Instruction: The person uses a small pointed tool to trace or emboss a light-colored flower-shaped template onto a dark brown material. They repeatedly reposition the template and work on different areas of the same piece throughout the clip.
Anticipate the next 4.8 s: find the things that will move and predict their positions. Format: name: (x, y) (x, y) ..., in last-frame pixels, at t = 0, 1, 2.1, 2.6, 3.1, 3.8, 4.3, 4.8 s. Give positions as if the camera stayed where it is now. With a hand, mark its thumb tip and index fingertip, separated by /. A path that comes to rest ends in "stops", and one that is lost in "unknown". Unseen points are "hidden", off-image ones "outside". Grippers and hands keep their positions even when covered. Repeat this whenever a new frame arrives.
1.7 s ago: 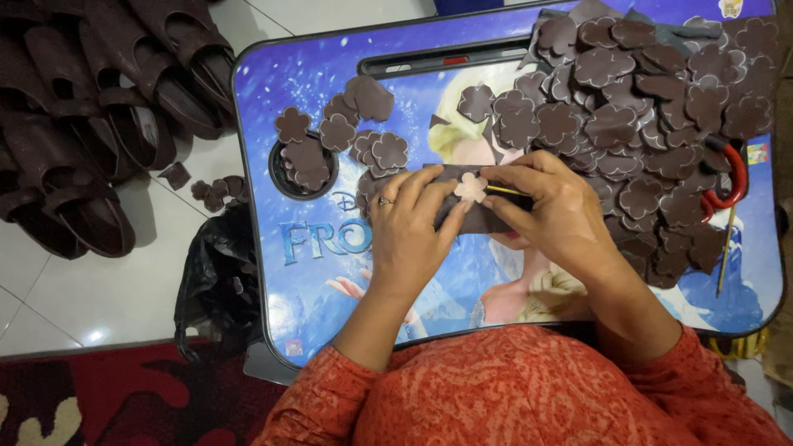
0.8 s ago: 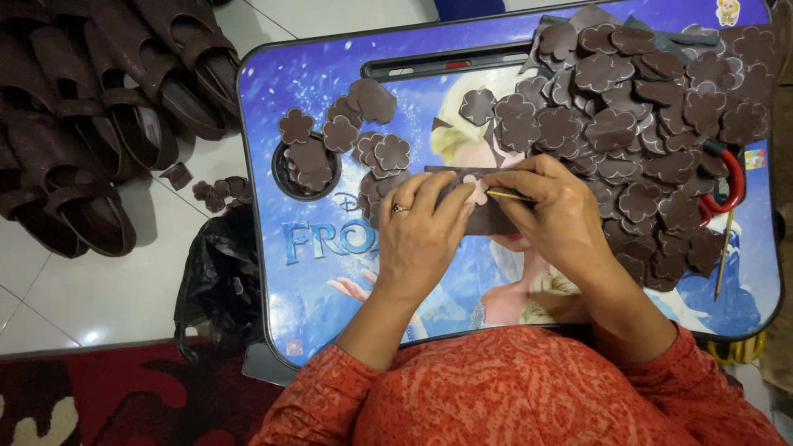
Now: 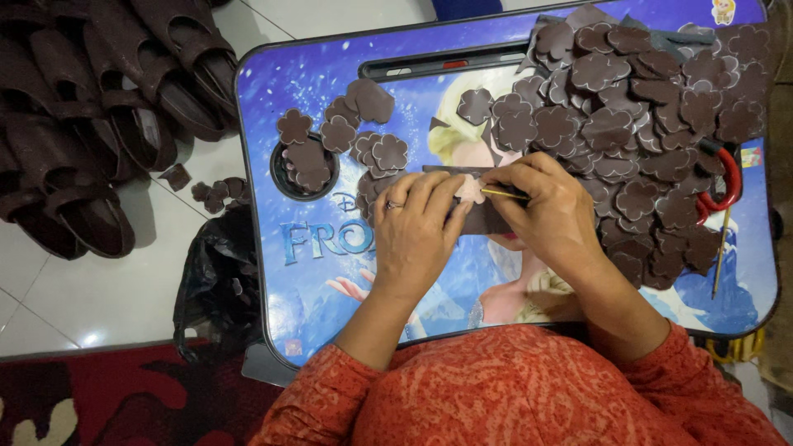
pale pink flower template: (471, 190) (458, 187) stops
thin gold tracing tool: (503, 192) (488, 193) (477, 192) (478, 196) (492, 181) (485, 179) (489, 173) (497, 180)
left hand: (466, 207)/(459, 178) (458, 231)/(457, 194) (458, 230)/(457, 200) (458, 232)/(456, 198) (457, 230)/(455, 188) stops
right hand: (493, 192)/(492, 175) (465, 194)/(462, 194) (457, 195)/(458, 191) (459, 199)/(458, 193) (464, 182)/(463, 183) (461, 181)/(463, 177) (466, 173)/(470, 171) (475, 180)/(478, 173)

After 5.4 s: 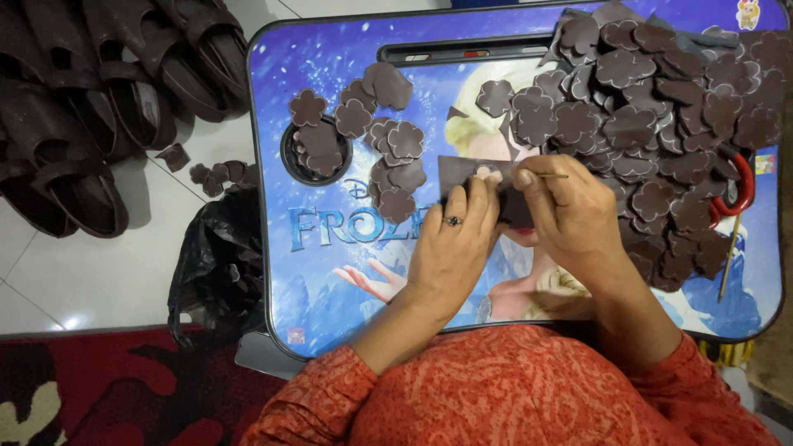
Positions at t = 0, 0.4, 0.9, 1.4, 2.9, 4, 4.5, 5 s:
thin gold tracing tool: (546, 175) (535, 186) (543, 183) (540, 189) (529, 192) (515, 197) (516, 190) (514, 197)
left hand: (487, 223)/(490, 176) (487, 222)/(489, 175) (482, 220)/(487, 174) (474, 212)/(488, 175) (476, 201)/(490, 179) (469, 192)/(485, 179) stops
right hand: (522, 172)/(526, 168) (515, 185)/(518, 179) (518, 181)/(522, 180) (516, 191)/(522, 191) (503, 196)/(507, 190) (493, 202)/(496, 196) (494, 192)/(493, 186) (491, 201)/(495, 195)

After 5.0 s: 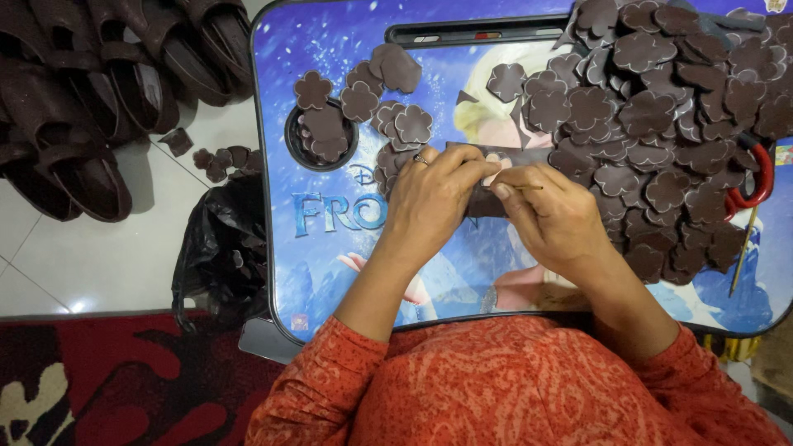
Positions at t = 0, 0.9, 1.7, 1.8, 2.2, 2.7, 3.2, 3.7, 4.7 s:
thin gold tracing tool: (523, 186) (558, 168) (557, 171) (556, 173) (561, 161) (565, 163) (556, 174) (561, 160) (519, 127)
dark brown rectangular leather piece: (488, 192) (488, 192) (488, 192) (488, 192) (488, 192) (488, 192) (488, 192) (524, 180) (489, 175)
left hand: (477, 177)/(492, 166) (493, 185)/(498, 170) (491, 187)/(499, 168) (490, 187)/(498, 169) (495, 183)/(494, 175) (491, 187)/(500, 169) (493, 187)/(501, 167) (493, 187)/(487, 148) (441, 159)/(431, 125)
right hand: (499, 189)/(504, 183) (530, 167)/(533, 168) (530, 171)/(537, 173) (531, 172)/(536, 174) (531, 156)/(532, 157) (535, 157)/(539, 158) (533, 169)/(534, 169) (569, 164)/(553, 153) (494, 152)/(518, 123)

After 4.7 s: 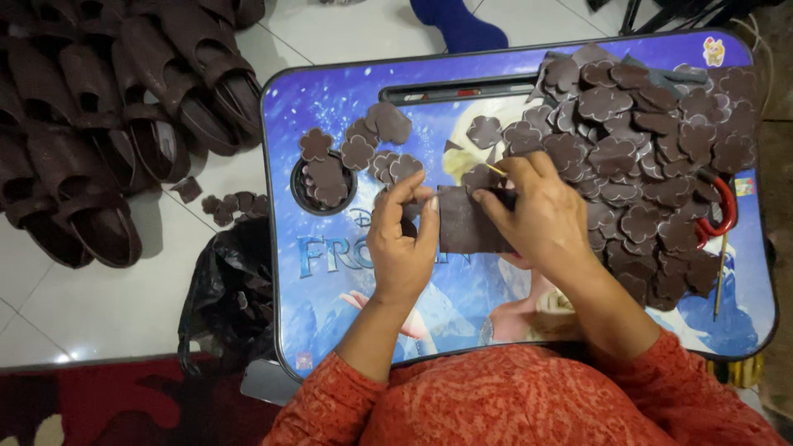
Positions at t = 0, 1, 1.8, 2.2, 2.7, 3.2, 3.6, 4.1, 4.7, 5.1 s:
pale pink flower template: hidden hidden (525, 199) (507, 206) (511, 202) (507, 207) (503, 210) (482, 220) (474, 222) (473, 222)
thin gold tracing tool: (499, 172) (515, 205) (570, 192) (553, 191) (560, 189) (555, 192) (551, 193) (526, 203) (501, 209) (501, 209)
dark brown rectangular leather piece: (470, 219) (477, 221) (494, 222) (490, 221) (488, 219) (488, 220) (486, 220) (481, 217) stops
left hand: (430, 203)/(419, 174) (436, 186)/(415, 156) (465, 214)/(452, 184) (479, 246)/(465, 210) (488, 248)/(456, 219) (490, 247)/(460, 213) (491, 251)/(463, 211) (482, 250)/(460, 213) (474, 252)/(456, 213) (473, 248)/(454, 212)
right hand: (479, 195)/(498, 169) (499, 212)/(497, 199) (543, 197)/(542, 188) (520, 201)/(518, 188) (524, 197)/(524, 189) (521, 204)/(521, 194) (517, 205)/(517, 196) (496, 216)/(493, 207) (483, 220)/(490, 208) (484, 217)/(492, 209)

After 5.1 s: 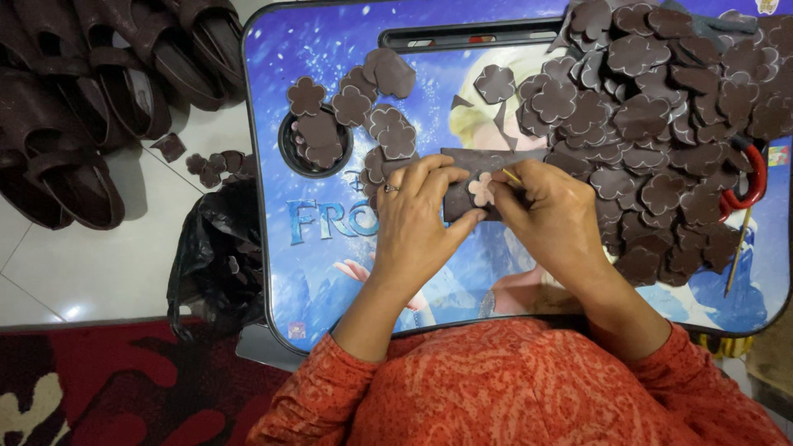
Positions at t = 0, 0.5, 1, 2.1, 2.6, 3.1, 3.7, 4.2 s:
thin gold tracing tool: (513, 176) (544, 170) (521, 194) (524, 193) (533, 189) (528, 192) (525, 185) (522, 185)
right hand: (493, 185)/(503, 175) (523, 182)/(526, 165) (501, 207)/(506, 178) (500, 208)/(506, 177) (501, 207)/(517, 172) (505, 204)/(509, 177) (507, 193)/(510, 175) (505, 195)/(511, 173)

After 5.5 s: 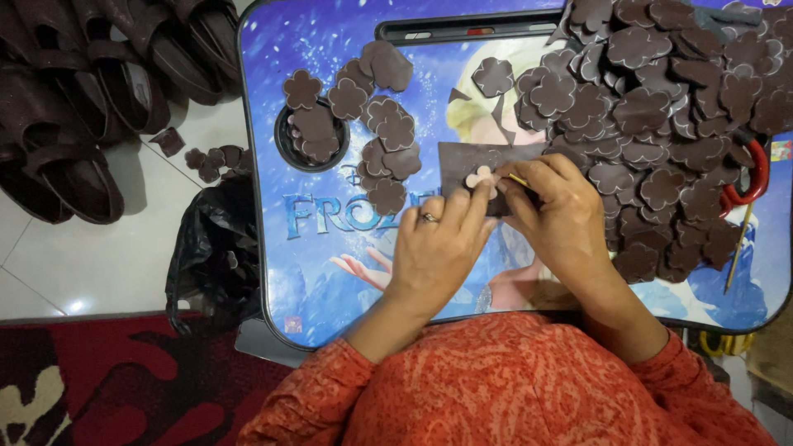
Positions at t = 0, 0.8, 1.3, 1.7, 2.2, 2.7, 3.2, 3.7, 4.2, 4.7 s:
thin gold tracing tool: (518, 180) (528, 192) (510, 196) (513, 195) (510, 200) (529, 176) (528, 174) (532, 167) (543, 172) (547, 177)
left hand: (489, 224)/(485, 179) (477, 230)/(478, 188) (476, 233)/(478, 202) (475, 232)/(477, 191) (476, 233)/(479, 208) (476, 232)/(474, 197) (476, 226)/(480, 182) (471, 226)/(477, 184) (472, 225)/(481, 179) (471, 225)/(481, 177)
right hand: (501, 187)/(506, 169) (494, 188)/(494, 186) (481, 190)/(483, 181) (483, 190)/(485, 183) (480, 195)/(481, 188) (494, 169)/(497, 167) (495, 167)/(500, 167) (498, 160)/(507, 160) (510, 164)/(516, 165) (513, 169)/(520, 167)

